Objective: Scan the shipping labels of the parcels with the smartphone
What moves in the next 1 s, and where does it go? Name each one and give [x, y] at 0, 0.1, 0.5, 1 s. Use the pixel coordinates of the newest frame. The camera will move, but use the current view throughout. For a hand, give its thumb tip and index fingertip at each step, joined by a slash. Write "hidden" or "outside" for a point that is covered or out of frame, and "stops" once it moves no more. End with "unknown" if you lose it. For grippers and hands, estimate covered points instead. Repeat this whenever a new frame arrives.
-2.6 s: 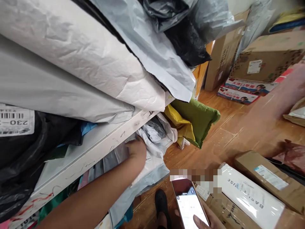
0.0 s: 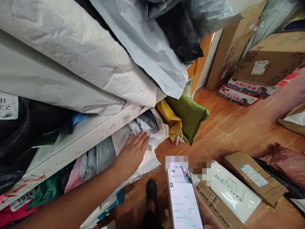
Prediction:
left hand: [139, 149]/[147, 139] [139, 146]/[144, 145] [125, 149]/[134, 150] unknown

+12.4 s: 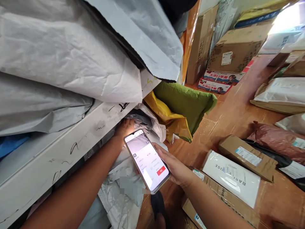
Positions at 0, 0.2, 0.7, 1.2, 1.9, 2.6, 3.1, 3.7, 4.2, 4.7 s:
smartphone: [147, 160] [143, 153] [141, 144] [141, 144] [147, 161] [166, 187] hidden hidden hidden [149, 139]
pale gray mailer bag: [131, 167] [129, 170] [128, 167] [127, 166] [126, 165] [135, 155] [139, 153] [143, 160] stops
dark gray mailer bag: [141, 119] [141, 119] [141, 119] [141, 119] [141, 119] [141, 119] [140, 119] [136, 119] [140, 131] [127, 131]
left hand: [133, 126]/[134, 121] [133, 128]/[134, 118] [134, 128]/[137, 120] [134, 128]/[137, 120] [130, 129]/[133, 118] [129, 130]/[133, 119] [130, 127]/[131, 121] [150, 131]/[152, 131] [147, 145]/[143, 139] [143, 139]/[143, 140]
right hand: [155, 149]/[145, 147] [150, 140]/[142, 142] [150, 133]/[142, 135] [151, 132]/[142, 134] [155, 181]/[147, 150] [171, 203]/[161, 177] unknown

